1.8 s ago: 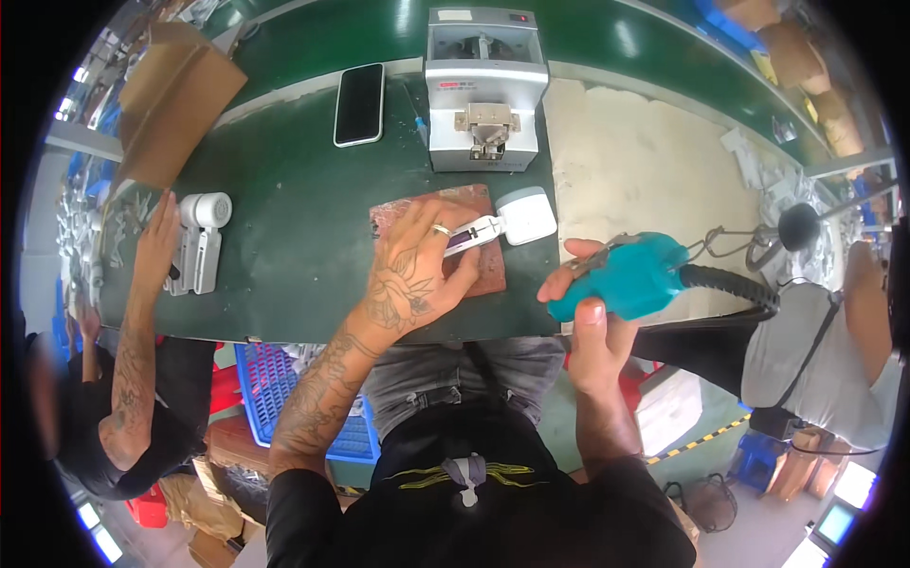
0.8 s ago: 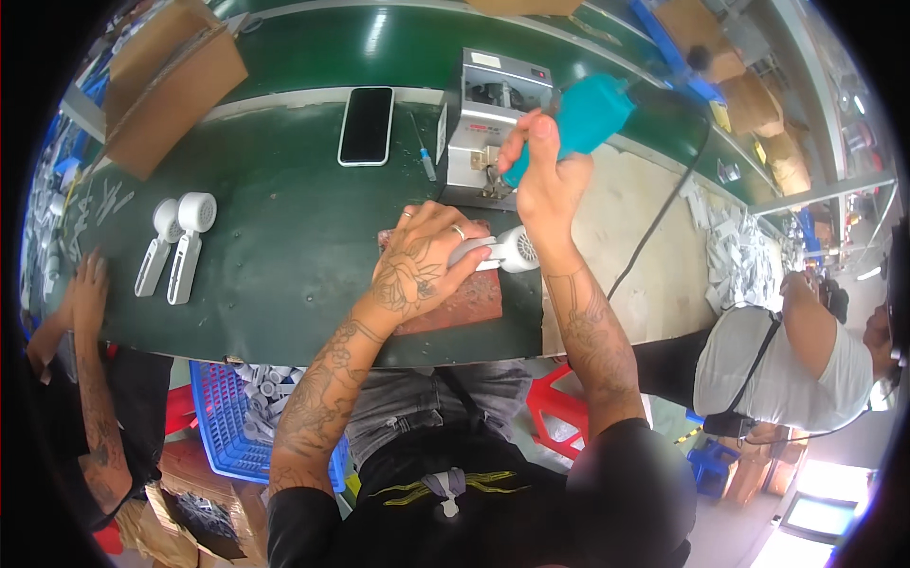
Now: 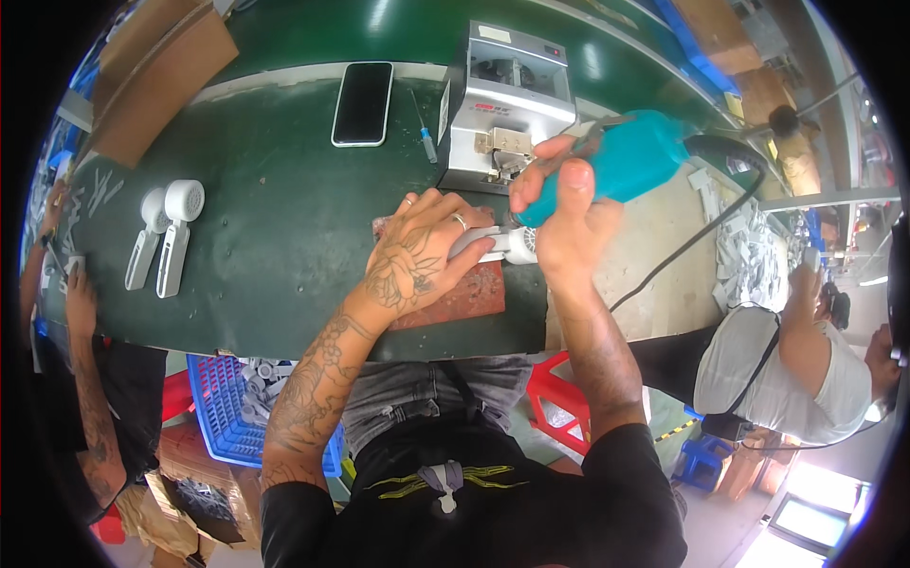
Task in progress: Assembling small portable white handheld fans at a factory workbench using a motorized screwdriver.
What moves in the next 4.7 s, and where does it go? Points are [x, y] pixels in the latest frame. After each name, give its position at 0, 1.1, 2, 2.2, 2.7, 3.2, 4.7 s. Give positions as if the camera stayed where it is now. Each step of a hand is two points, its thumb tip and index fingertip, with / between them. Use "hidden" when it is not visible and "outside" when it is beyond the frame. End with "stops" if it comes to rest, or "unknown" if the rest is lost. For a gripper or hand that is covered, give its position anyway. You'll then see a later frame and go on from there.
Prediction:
teal electric screwdriver: [611, 165] [593, 159] [630, 201] [628, 205] [610, 206] [603, 201] [624, 192]
white handheld fan: [500, 246] [499, 246] [500, 245] [500, 243] [496, 246] [489, 243] [134, 231]
left hand: [486, 246]/[482, 224] [486, 244]/[474, 227] [484, 240]/[482, 225] [482, 246]/[486, 224] [481, 250]/[488, 228] [473, 246]/[476, 217] outside
right hand: [568, 157]/[541, 151] [551, 157]/[525, 160] [595, 200]/[556, 176] [582, 206]/[551, 182] [565, 211]/[538, 194] [566, 213]/[537, 201] [606, 182]/[593, 161]

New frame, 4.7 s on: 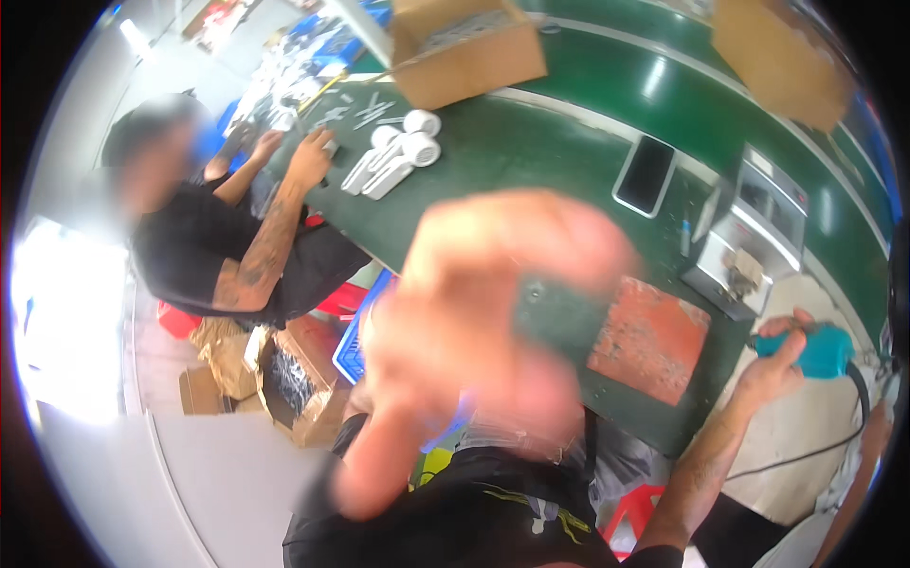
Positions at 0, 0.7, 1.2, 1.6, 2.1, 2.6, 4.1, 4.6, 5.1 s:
teal electric screwdriver: [808, 349] [806, 345] [802, 364] [795, 490] [795, 439] [795, 436] [808, 316] [799, 312] [834, 280]
white handheld fan: hidden [805, 398] [805, 398] [807, 382] [756, 380] [704, 360] [702, 353] stops
left hand: [340, 500]/[531, 418] outside [797, 344]/[786, 349] [808, 404]/[797, 370] [734, 381]/[749, 358] [674, 362]/[687, 344] [693, 345]/[694, 329] stops
right hand: [799, 333]/[796, 311] [796, 329]/[794, 306] [775, 352]/[792, 336] [780, 460]/[799, 453] [778, 426]/[784, 407] [784, 439]/[781, 385] [789, 304]/[764, 282] [770, 306]/[751, 301] [815, 260]/[789, 242]

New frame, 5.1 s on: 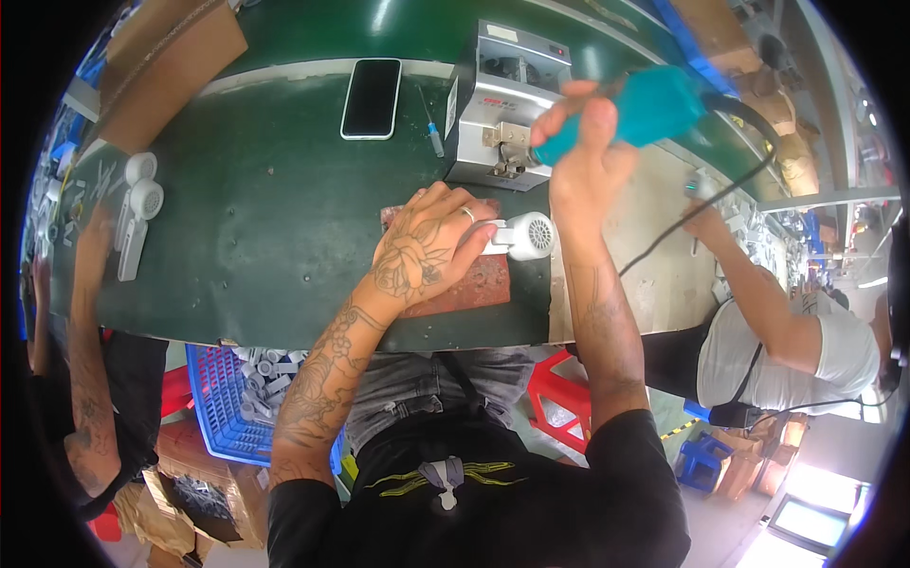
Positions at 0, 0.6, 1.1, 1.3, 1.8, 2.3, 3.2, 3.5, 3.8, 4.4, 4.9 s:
teal electric screwdriver: [633, 114] [636, 170] [615, 199] [611, 193] [635, 228] [677, 332] [672, 342] [663, 285] [654, 162] [603, 118] [600, 150]
white handheld fan: [506, 237] [512, 239] [505, 241] [504, 237] [510, 255] [193, 200] [163, 223] [163, 223] [163, 223] [163, 223] hidden
white handheld fan: hidden hidden [642, 238] [642, 238] [642, 238] [642, 238] [645, 221] [556, 249] [523, 245] [509, 227] [507, 231]
left hand: [488, 236]/[484, 223] [484, 239]/[482, 220] [483, 243]/[484, 224] [486, 241]/[491, 223] [488, 265]/[498, 247] [193, 224]/[183, 212] [625, 228]/[614, 207] [512, 260]/[511, 236] [490, 241]/[492, 222] [489, 230]/[491, 212] [491, 231]/[491, 215]
right hand: [602, 101]/[561, 96] [606, 163]/[558, 150] [579, 203]/[543, 188] [571, 205]/[543, 197] [621, 237]/[575, 208] [683, 354]/[633, 300] [654, 360]/[626, 310] [659, 306]/[602, 258] [643, 158]/[589, 129] [569, 105]/[542, 113] [561, 147]/[535, 145]

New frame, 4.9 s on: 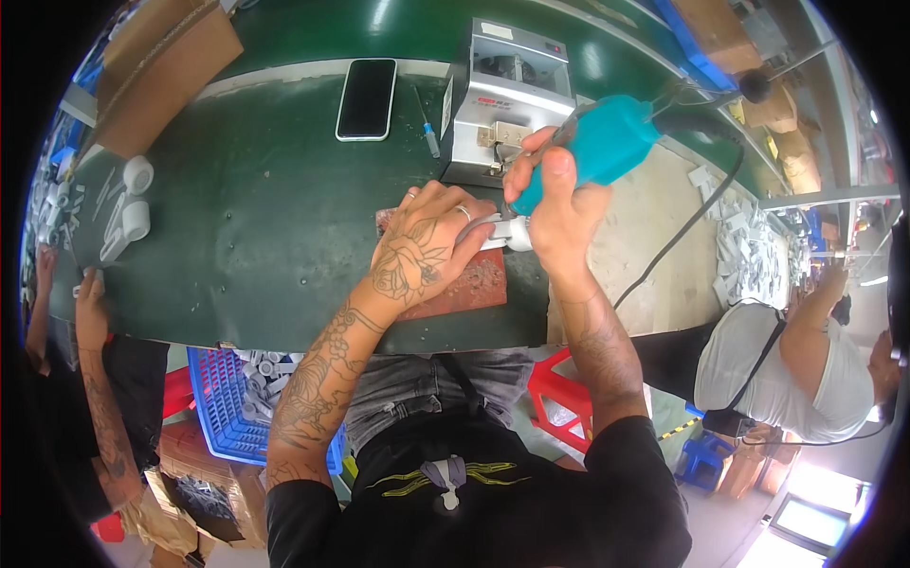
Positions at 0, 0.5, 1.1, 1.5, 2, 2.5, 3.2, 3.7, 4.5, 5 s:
teal electric screwdriver: [594, 148] [585, 146] [598, 99] [619, 179] [603, 181] [661, 198] [628, 160] [605, 171] [594, 175] [602, 174]
white handheld fan: [500, 233] [502, 232] [503, 233] [498, 230] [495, 232] [517, 255] [145, 217] [150, 227] stops
left hand: [486, 232]/[485, 215] [483, 229]/[481, 216] [487, 230]/[488, 215] [483, 230]/[483, 216] [481, 229]/[481, 216] [487, 259]/[490, 237] [180, 210]/[161, 196] [335, 107]/[334, 109] [357, 124]/[326, 105] [363, 126]/[337, 102]
right hand: [553, 145]/[528, 144] [540, 145]/[523, 154] [557, 88]/[535, 93] [583, 177]/[549, 161] [561, 184]/[537, 180] [672, 194]/[604, 159] [605, 144]/[605, 128] [567, 162]/[607, 128] [542, 171]/[556, 133] [557, 173]/[554, 137]

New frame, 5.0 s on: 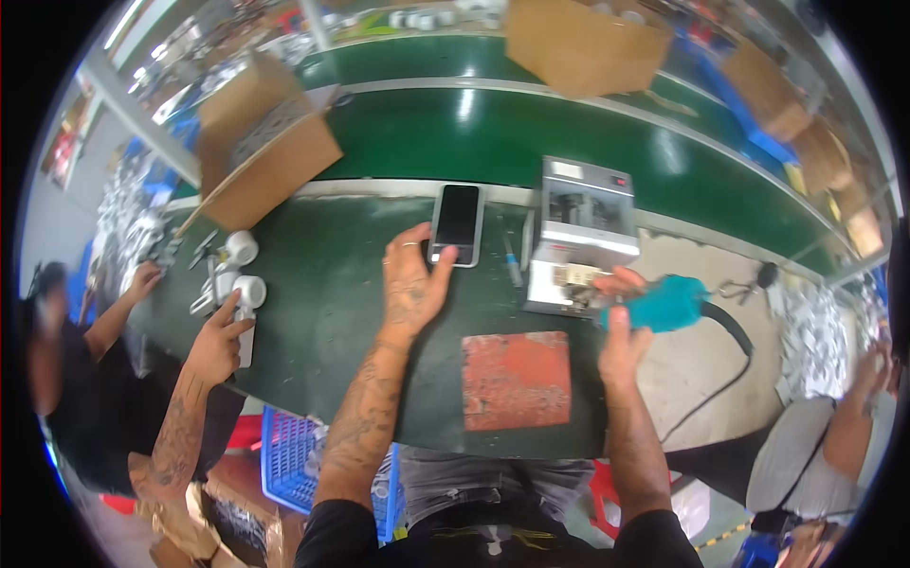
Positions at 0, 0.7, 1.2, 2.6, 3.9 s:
teal electric screwdriver: [657, 305] [651, 303] [649, 303] [639, 318] [636, 310]
right hand: [615, 310]/[617, 269] [605, 304]/[613, 269] [603, 304]/[612, 270] [587, 323]/[593, 287] [591, 311]/[610, 274]

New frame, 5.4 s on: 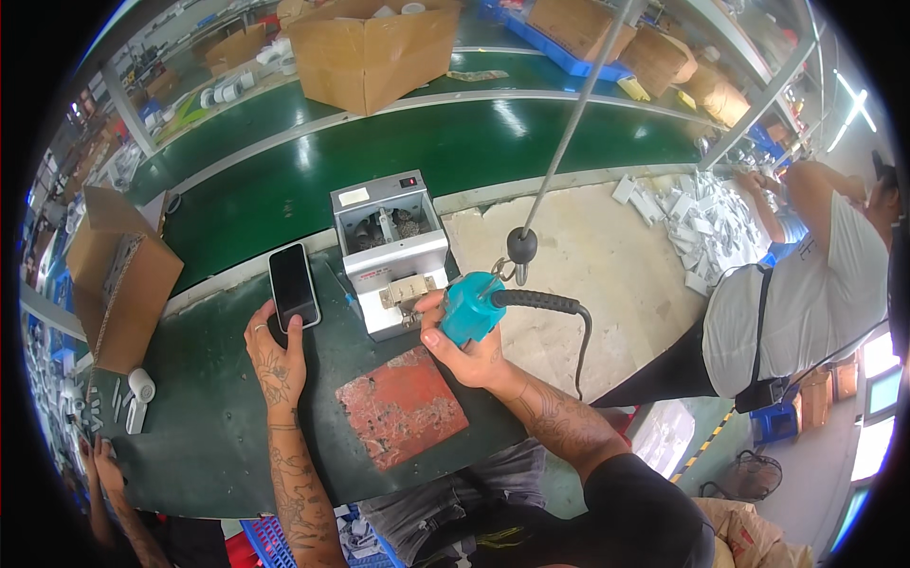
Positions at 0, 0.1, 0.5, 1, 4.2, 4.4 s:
right hand: [425, 332]/[423, 302] [425, 333]/[424, 308] [425, 335]/[425, 314] [424, 337]/[428, 324] [422, 334]/[425, 309] [422, 334]/[425, 312]

